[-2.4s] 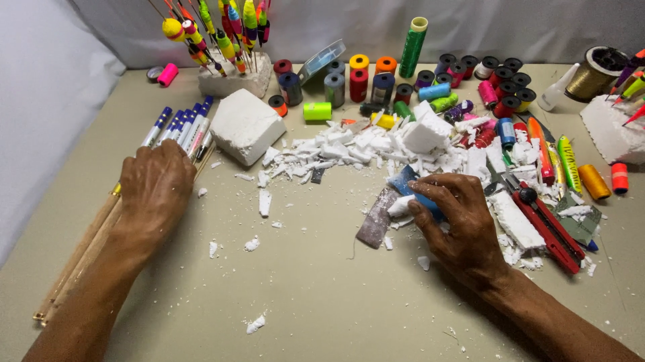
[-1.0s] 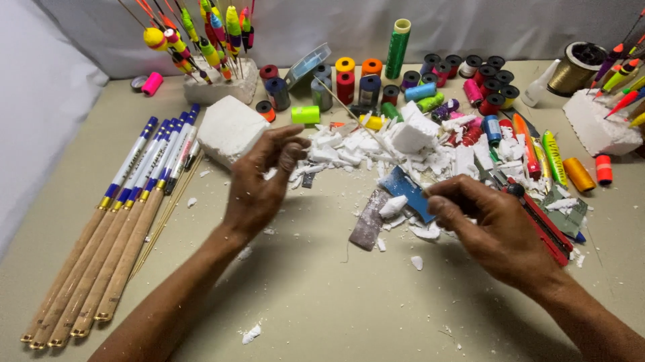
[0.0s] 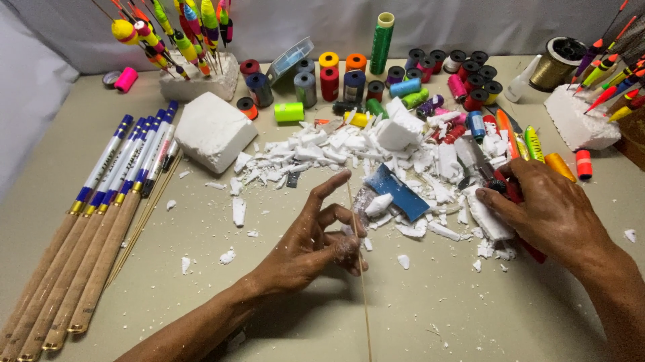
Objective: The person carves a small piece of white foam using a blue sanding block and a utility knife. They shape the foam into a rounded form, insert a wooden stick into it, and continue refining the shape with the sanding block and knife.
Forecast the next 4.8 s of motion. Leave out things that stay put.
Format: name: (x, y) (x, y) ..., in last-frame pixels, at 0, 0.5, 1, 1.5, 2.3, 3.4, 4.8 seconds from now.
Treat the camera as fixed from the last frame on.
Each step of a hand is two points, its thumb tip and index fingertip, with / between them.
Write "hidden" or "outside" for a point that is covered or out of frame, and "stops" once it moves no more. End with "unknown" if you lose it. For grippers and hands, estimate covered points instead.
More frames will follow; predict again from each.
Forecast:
red utility knife: (506, 196) (407, 230) (392, 245) (395, 238) (406, 224) (398, 248) (411, 232)
long thin wooden stick: (361, 271) (370, 282) (364, 276) (365, 277) (372, 283) (369, 283) (375, 285)
left hand: (355, 243)/(348, 174) (366, 257)/(361, 186) (361, 262)/(362, 197) (365, 263)/(368, 199) (373, 275)/(378, 206) (371, 274)/(374, 203) (376, 283)/(380, 205)
right hand: (480, 195)/(508, 189) (408, 240)/(403, 216) (396, 241)/(393, 230) (402, 232)/(399, 227) (404, 233)/(408, 219) (397, 245)/(395, 236) (407, 232)/(406, 220)

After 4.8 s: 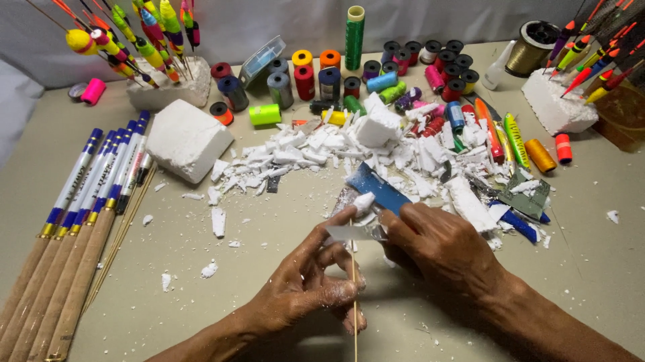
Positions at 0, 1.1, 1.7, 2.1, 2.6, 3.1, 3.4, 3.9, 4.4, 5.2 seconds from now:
red utility knife: (389, 233) (384, 244) (378, 253) (390, 227) (385, 242) (393, 236) (379, 258) (388, 235) (397, 221) (387, 239)
left hand: (354, 291)/(357, 208) (352, 293)/(359, 210) (351, 279)/(357, 213) (352, 296)/(353, 225) (350, 287)/(355, 208) (353, 288)/(357, 209) (353, 282)/(350, 199) (353, 286)/(353, 206) (346, 285)/(345, 215) (351, 278)/(350, 208)
right hand: (388, 232)/(386, 221) (381, 241)/(382, 231) (377, 251)/(374, 239) (386, 233)/(389, 221) (384, 239)/(383, 229) (392, 234)/(390, 226) (375, 259)/(377, 244) (393, 227)/(392, 224) (392, 229)/(395, 216) (386, 232)/(386, 223)

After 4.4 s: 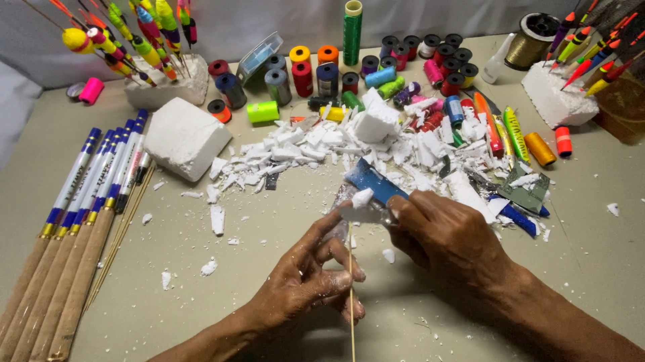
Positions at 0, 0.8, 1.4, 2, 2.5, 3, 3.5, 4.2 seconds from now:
red utility knife: (395, 216) (386, 234) (388, 215) (379, 243) (395, 224) (390, 224) (401, 217) (419, 200)
left hand: (344, 280)/(343, 210) (349, 273)/(348, 203) (347, 262)/(351, 207) (353, 268)/(352, 205) (355, 271)/(357, 205) (358, 275)/(358, 206) (354, 270)/(357, 225) (344, 252)/(343, 202)
right hand: (390, 224)/(394, 211) (385, 227)/(384, 218) (389, 217)/(397, 211) (379, 241)/(380, 229) (391, 228)/(392, 216) (390, 226)/(391, 218) (395, 222)/(396, 206) (402, 208)/(407, 189)

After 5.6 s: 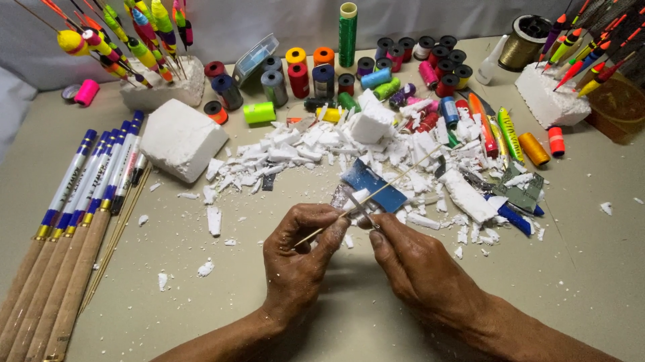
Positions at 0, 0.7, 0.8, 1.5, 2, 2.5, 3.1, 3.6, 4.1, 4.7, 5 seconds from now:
red utility knife: (375, 226) (373, 226) (373, 226) (373, 226) (373, 227) (412, 220) (402, 226) (394, 232) (406, 239) (408, 207) (264, 186)
long thin wooden stick: (370, 197) (369, 199) (369, 199) (369, 201) (384, 199) (376, 215) (377, 219) (367, 227) (380, 220) (285, 215) (238, 213)
left hand: (342, 224)/(335, 226) (342, 227)/(337, 224) (341, 228)/(336, 225) (342, 232)/(338, 232) (349, 242)/(354, 250) (349, 238)/(353, 247) (357, 229)/(345, 223) (356, 223)/(334, 241) (337, 233)/(348, 233) (346, 240)/(353, 234) (313, 347)/(385, 318)
right hand: (371, 238)/(360, 227) (372, 242)/(360, 232) (372, 244)/(359, 228) (370, 244)/(352, 231) (371, 246)/(364, 244) (386, 221)/(393, 191) (381, 230)/(391, 214) (387, 236)/(387, 223) (401, 241)/(379, 222) (401, 208)/(398, 200) (259, 196)/(269, 190)

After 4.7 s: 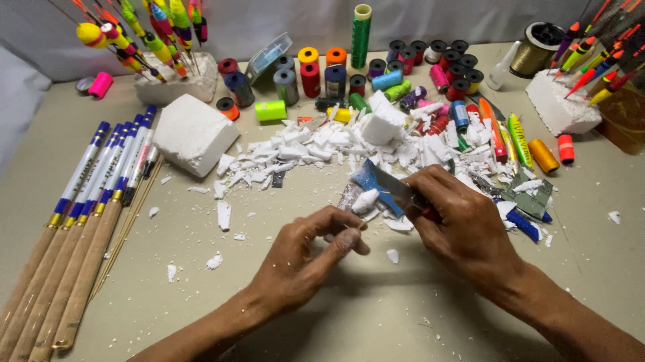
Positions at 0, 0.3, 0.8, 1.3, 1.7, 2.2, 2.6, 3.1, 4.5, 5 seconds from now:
red utility knife: (421, 204) (281, 178) (178, 158) (473, 144) (481, 180) stops
long thin wooden stick: (297, 208) (253, 204) (183, 198) (193, 190) stops
short wooden stick piece: (360, 227) (356, 233) (351, 242) (345, 250) (376, 228) (414, 202) (422, 210) (407, 222) (400, 225) (400, 226)
small rounded white foam piece: (365, 201) (365, 201) (365, 201) (365, 201) (366, 199) (367, 197) (368, 222) (372, 231) stops
left hand: (358, 235)/(364, 230) (323, 339)/(396, 313) (337, 313)/(355, 294) (344, 219)/(349, 207) (374, 180)/(375, 171) (374, 212)/(371, 188) (369, 238)/(374, 216) stops
right hand: (413, 206)/(410, 197) (272, 189)/(282, 183) (179, 170)/(190, 166) (460, 148)/(473, 119) (396, 200)/(394, 164) (410, 203)/(417, 171) (444, 201)/(447, 188) (437, 219)/(449, 206) (427, 226)/(442, 213) (425, 226)/(439, 212)

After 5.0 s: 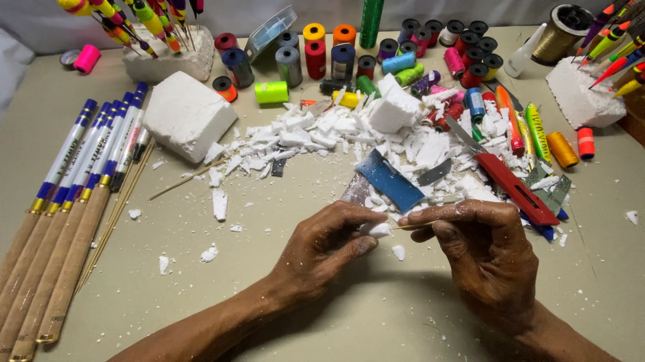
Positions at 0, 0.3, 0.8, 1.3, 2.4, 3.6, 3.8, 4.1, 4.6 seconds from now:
short wooden stick piece: (413, 227) (412, 227) (410, 226) (376, 223) (373, 234) (377, 237) (379, 240) stops
small rounded white foam piece: (378, 229) (377, 230) (377, 229) (340, 193) (346, 204) (352, 214) (353, 216) stops
left hand: (373, 240)/(382, 217) (373, 241)/(382, 217) (373, 240)/(382, 217) (334, 200)/(340, 170) (341, 205)/(352, 191) (346, 215)/(358, 198) (347, 218)/(359, 199) (348, 219)/(360, 202) (348, 223)/(363, 206)
right hand: (441, 229)/(457, 214) (439, 227)/(456, 214) (433, 228)/(447, 214) (391, 242)/(393, 243) (386, 254)/(387, 258) stops

